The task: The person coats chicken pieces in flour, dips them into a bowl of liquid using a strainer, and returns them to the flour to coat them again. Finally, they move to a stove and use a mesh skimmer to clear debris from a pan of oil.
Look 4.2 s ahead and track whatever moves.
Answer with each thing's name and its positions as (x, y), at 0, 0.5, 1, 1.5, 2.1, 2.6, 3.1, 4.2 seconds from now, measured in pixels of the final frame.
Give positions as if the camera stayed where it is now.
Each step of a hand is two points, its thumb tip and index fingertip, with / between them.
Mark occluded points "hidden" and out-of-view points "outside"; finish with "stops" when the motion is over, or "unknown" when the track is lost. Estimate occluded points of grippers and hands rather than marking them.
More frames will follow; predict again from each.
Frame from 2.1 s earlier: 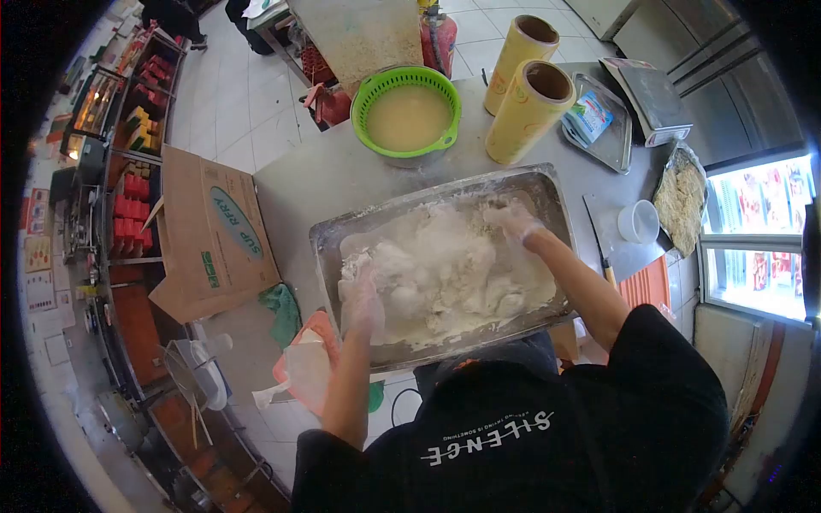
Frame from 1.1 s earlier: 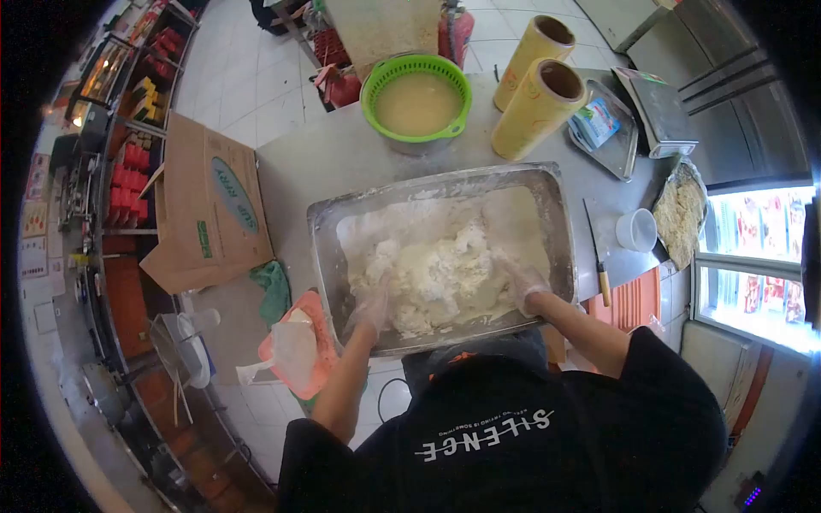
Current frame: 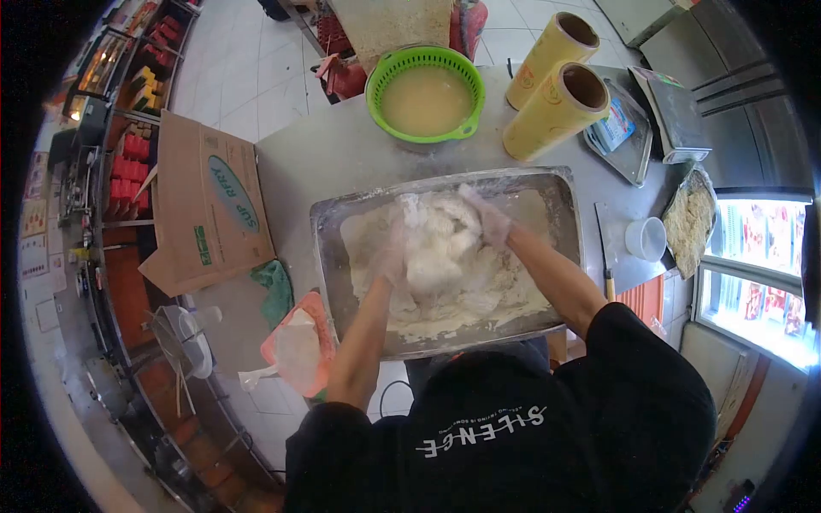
flour-coated chicken pieces: (439, 244) (433, 279) (447, 267) (443, 236) (442, 246) (441, 271) (450, 265) (437, 265)
left hand: (400, 225)/(402, 223) (369, 293)/(373, 291) (413, 270)/(426, 273) (433, 269)/(426, 260) (407, 215)/(419, 216) (390, 290)/(378, 283) (428, 272)/(436, 269) (409, 227)/(419, 231)
right hand: (454, 204)/(440, 200) (505, 301)/(488, 267) (481, 262)/(472, 264) (470, 275)/(473, 274) (434, 207)/(425, 211) (504, 282)/(509, 250) (483, 260)/(468, 265) (451, 229)/(447, 223)

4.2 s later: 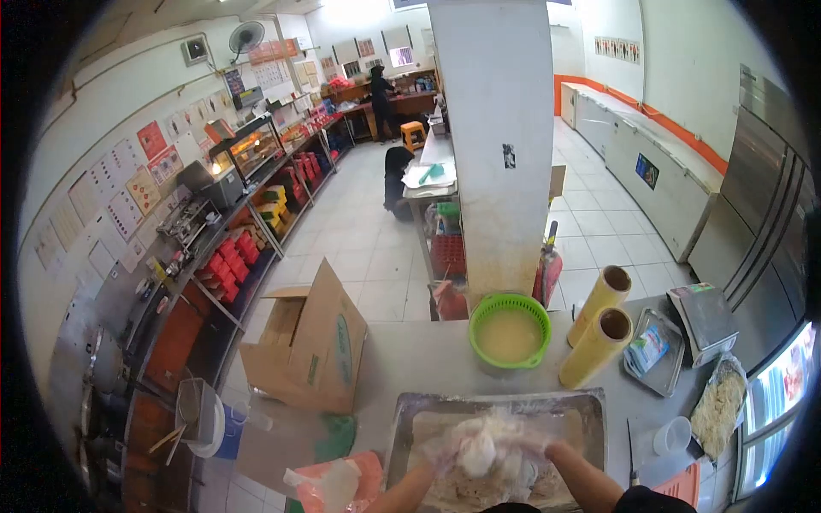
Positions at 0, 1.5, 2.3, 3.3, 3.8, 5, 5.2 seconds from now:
left hand: (476, 422)/(481, 429) (475, 430)/(467, 432) (463, 447)/(465, 451) (484, 428)/(488, 434) (442, 476)/(433, 471) (492, 429)/(491, 420) (466, 437)/(468, 429)
right hand: (506, 430)/(503, 428) (526, 425)/(520, 422) (520, 477)/(518, 464) (512, 423)/(501, 428) (542, 455)/(549, 461) (519, 445)/(516, 433) (526, 448)/(525, 439)

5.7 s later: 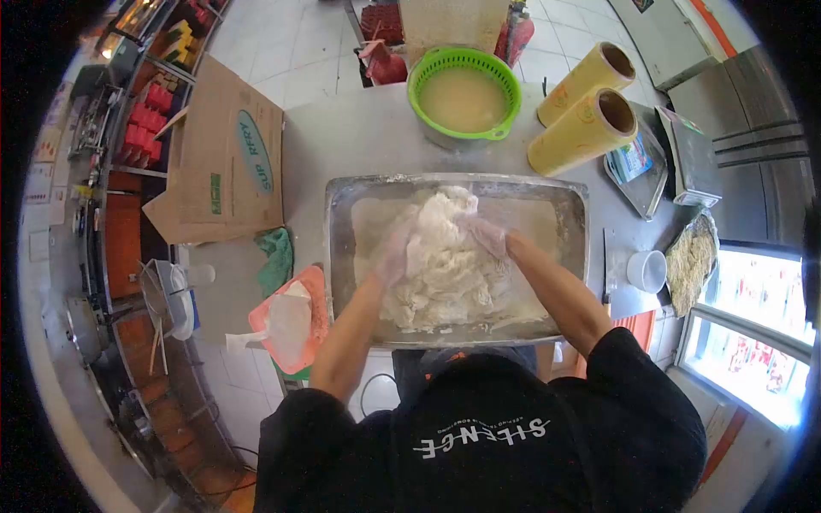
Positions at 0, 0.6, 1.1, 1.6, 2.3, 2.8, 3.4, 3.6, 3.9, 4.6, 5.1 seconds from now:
flour-coated chicken pieces: (443, 250) (451, 281) (453, 246) (453, 244) (441, 268) (457, 249) (452, 244) (432, 243) (443, 272) (453, 258) (455, 247)
left hand: (414, 212)/(424, 215) (403, 266)/(406, 270) (414, 272)/(416, 259) (414, 199)/(405, 195) (386, 276)/(377, 262) (435, 247)/(441, 243) (414, 196)/(418, 198) (402, 216)/(405, 211) (401, 291)/(396, 268) (435, 267)/(436, 254) (410, 225)/(408, 217)
right hand: (455, 218)/(450, 220) (495, 268)/(496, 261) (487, 273)/(499, 267) (503, 200)/(483, 200) (527, 255)/(529, 243) (482, 250)/(483, 248) (479, 201)/(465, 206) (443, 236)/(444, 223) (487, 286)/(490, 249) (464, 273)/(461, 268) (477, 210)/(462, 210)

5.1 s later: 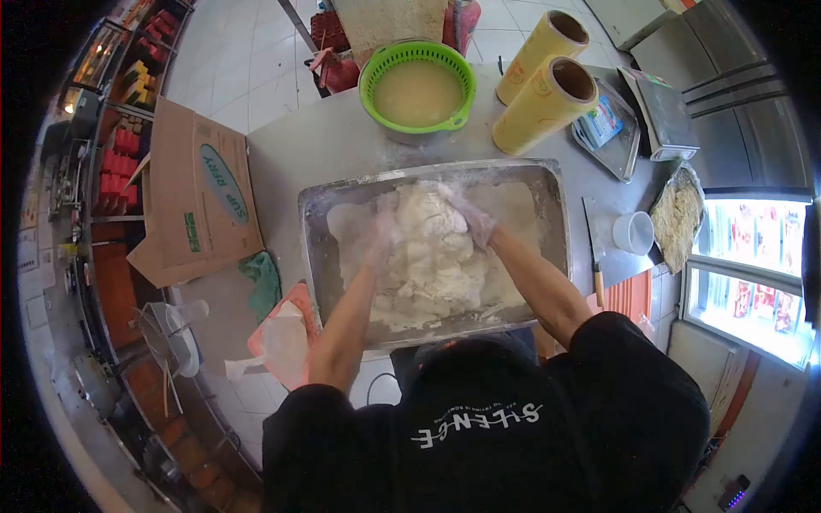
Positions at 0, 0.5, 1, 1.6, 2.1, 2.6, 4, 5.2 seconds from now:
flour-coated chicken pieces: (434, 241) (427, 270) (427, 254) (431, 244) (430, 263) (418, 285) hidden hidden
left hand: (385, 227)/(383, 219) (376, 266)/(363, 259) (406, 273)/(402, 266) (368, 217)/(360, 199) (414, 274)/(404, 251) (338, 282)/(314, 266) (299, 502)/(296, 493) (154, 437)/(155, 437)
right hand: (448, 202)/(434, 204) (475, 256)/(490, 252) (448, 261)/(447, 255) (460, 194)/(453, 184) (470, 264)/(459, 235) (551, 266)/(571, 250) (352, 371)/(353, 367) (240, 420)/(244, 419)

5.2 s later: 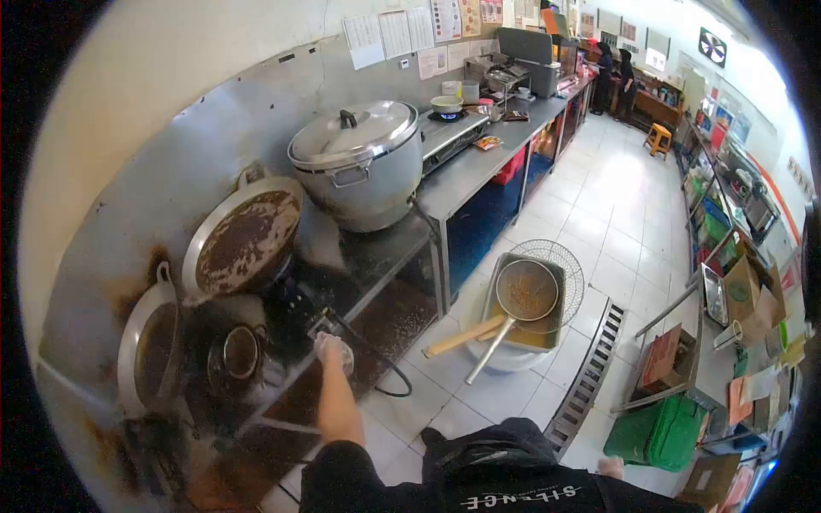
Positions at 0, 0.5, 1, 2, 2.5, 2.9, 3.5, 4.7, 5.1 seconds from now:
small fine-mesh skimmer with wire handle: (241, 351) (241, 351) (241, 351) (228, 327) (201, 216) (268, 191) (234, 224) (219, 237) (231, 239)
left hand: (333, 335)/(334, 337) (336, 329)/(331, 333) (323, 334)/(338, 337) (303, 455)/(308, 455) (351, 506)/(354, 509) (355, 492)/(358, 495) (364, 500)/(368, 503) (365, 501)/(365, 507) (354, 499)/(354, 503)
right hand: (598, 460)/(602, 460) (432, 313)/(440, 316) (252, 351)/(262, 371) (274, 340)/(276, 333) (252, 229)/(253, 225) (298, 192)/(298, 189) (243, 253)/(245, 254) (234, 240)/(237, 243) (246, 245)/(248, 243)

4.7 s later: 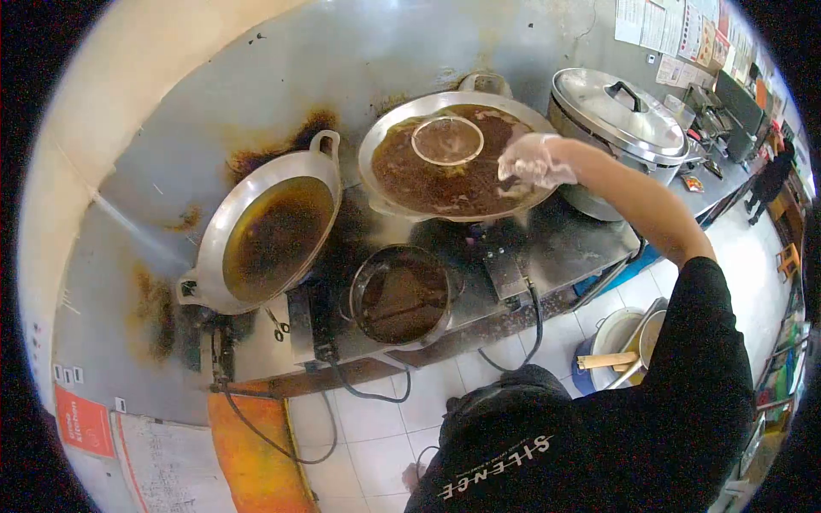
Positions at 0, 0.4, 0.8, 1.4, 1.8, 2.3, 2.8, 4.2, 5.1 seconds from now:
small fine-mesh skimmer with wire handle: (448, 140) (469, 153) (417, 128) (400, 275) (399, 274) (406, 142) (505, 138) (384, 91) (422, 69)
left hand: (425, 464)/(419, 468) (416, 459)/(411, 460) (408, 463)/(405, 469) (400, 495)/(405, 500) (398, 488)/(404, 493) (409, 481)/(407, 485) (437, 480)/(436, 486) (423, 478)/(422, 484) (419, 469)/(415, 472)
right hand: (503, 167)/(505, 172) (524, 186)/(530, 185) (504, 196)/(512, 204) (495, 297)/(492, 289) (493, 286)/(497, 285) (509, 182)/(513, 191) (548, 159)/(550, 160) (452, 103)/(457, 110) (493, 107)/(498, 115)

